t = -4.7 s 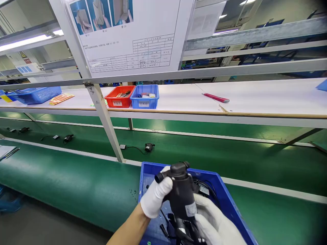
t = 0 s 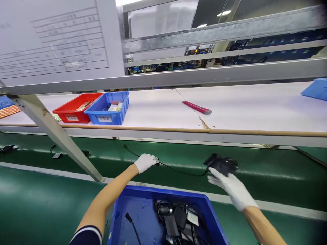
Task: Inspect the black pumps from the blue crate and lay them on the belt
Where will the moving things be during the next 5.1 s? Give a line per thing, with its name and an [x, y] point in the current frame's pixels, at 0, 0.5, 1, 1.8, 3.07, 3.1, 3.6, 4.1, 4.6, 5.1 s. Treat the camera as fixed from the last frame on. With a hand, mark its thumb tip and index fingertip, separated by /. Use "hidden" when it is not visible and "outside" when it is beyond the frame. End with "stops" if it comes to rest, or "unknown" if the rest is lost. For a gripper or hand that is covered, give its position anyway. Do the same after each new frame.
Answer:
black pump with cable: [221, 165] [158, 192] [102, 216] stops
black pump with cable: hidden hidden outside outside [127, 218] [127, 217] [106, 240] outside outside outside
left hand: [156, 168]/[156, 163] [149, 174]/[148, 169] [143, 239]/[148, 240] [148, 236]/[146, 226] [116, 192]/[136, 193] [116, 192]/[135, 193] unknown

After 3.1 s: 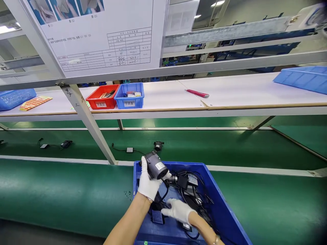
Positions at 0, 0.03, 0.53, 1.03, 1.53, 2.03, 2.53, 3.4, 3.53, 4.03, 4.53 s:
black pump with cable: [156, 166] [156, 166] [152, 167] [146, 170] [155, 173] [167, 189] [173, 190] [180, 202] [181, 203] [186, 202] [185, 201]

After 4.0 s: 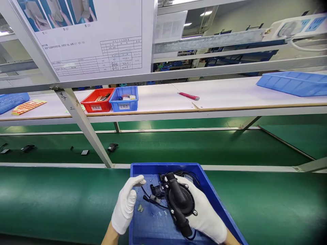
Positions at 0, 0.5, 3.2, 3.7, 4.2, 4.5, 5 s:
black pump with cable: hidden [176, 200] [231, 142] [178, 135] [171, 137] [165, 143] [165, 143]
black pump with cable: [157, 191] [157, 191] [157, 191] [157, 191] [157, 191] [157, 193] [160, 175]
left hand: [134, 189]/[143, 178] [135, 189]/[145, 182] [151, 169]/[151, 170] [152, 144]/[150, 142] [145, 171]/[146, 171] [156, 190]/[157, 193] unknown
right hand: [172, 207]/[167, 179] [171, 207]/[167, 179] [234, 151]/[227, 147] [176, 145]/[179, 146] [170, 149]/[171, 147] [157, 191]/[157, 185] [159, 181]/[163, 171]

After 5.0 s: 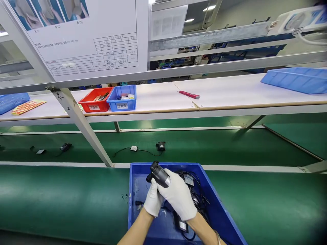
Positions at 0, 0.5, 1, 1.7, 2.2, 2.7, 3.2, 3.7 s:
black pump with cable: [159, 175] [168, 190] [175, 199] [174, 199] [168, 199] [163, 191] [56, 197] [86, 196]
right hand: [158, 182]/[162, 172] [185, 198]/[181, 191] [185, 208]/[191, 221] [178, 203]/[191, 217] [190, 146]/[198, 157] [191, 80]/[191, 95] [186, 94]/[196, 106] [127, 169]/[127, 159]

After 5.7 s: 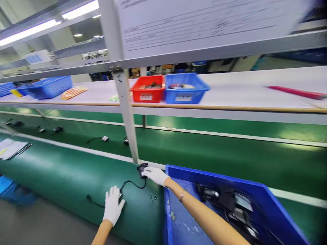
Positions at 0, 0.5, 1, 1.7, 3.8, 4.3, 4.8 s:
black pump with cable: [143, 170] [148, 167] stops
black pump with cable: hidden [227, 238] [204, 214] [223, 188] [222, 187] [226, 194] [264, 220]
left hand: [124, 196]/[120, 187] [195, 199]/[192, 192] [213, 205]/[215, 207] [213, 175]/[237, 180] [214, 174]/[235, 175] [211, 176]/[243, 179] [243, 192]/[295, 204]
right hand: [145, 171]/[147, 169] [221, 215]/[222, 211] [205, 224]/[204, 203] [253, 218]/[238, 213] [208, 220]/[201, 206] [225, 214]/[226, 214] outside

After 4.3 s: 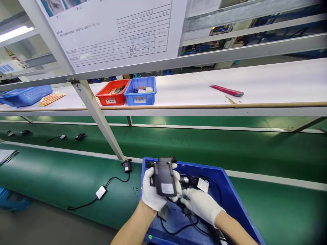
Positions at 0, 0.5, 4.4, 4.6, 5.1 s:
black pump with cable: [165, 178] [179, 192] [132, 183] stops
black pump with cable: [183, 180] [183, 180] [183, 180] [176, 178] [168, 166]
left hand: [154, 166]/[176, 166] [165, 175]/[195, 179] [168, 192]/[172, 195] [165, 188]/[168, 190] [158, 159]/[178, 157]
right hand: [183, 197]/[184, 196] [202, 210]/[199, 204] [179, 178]/[180, 173] [176, 181]/[177, 178] [171, 168]/[173, 158]

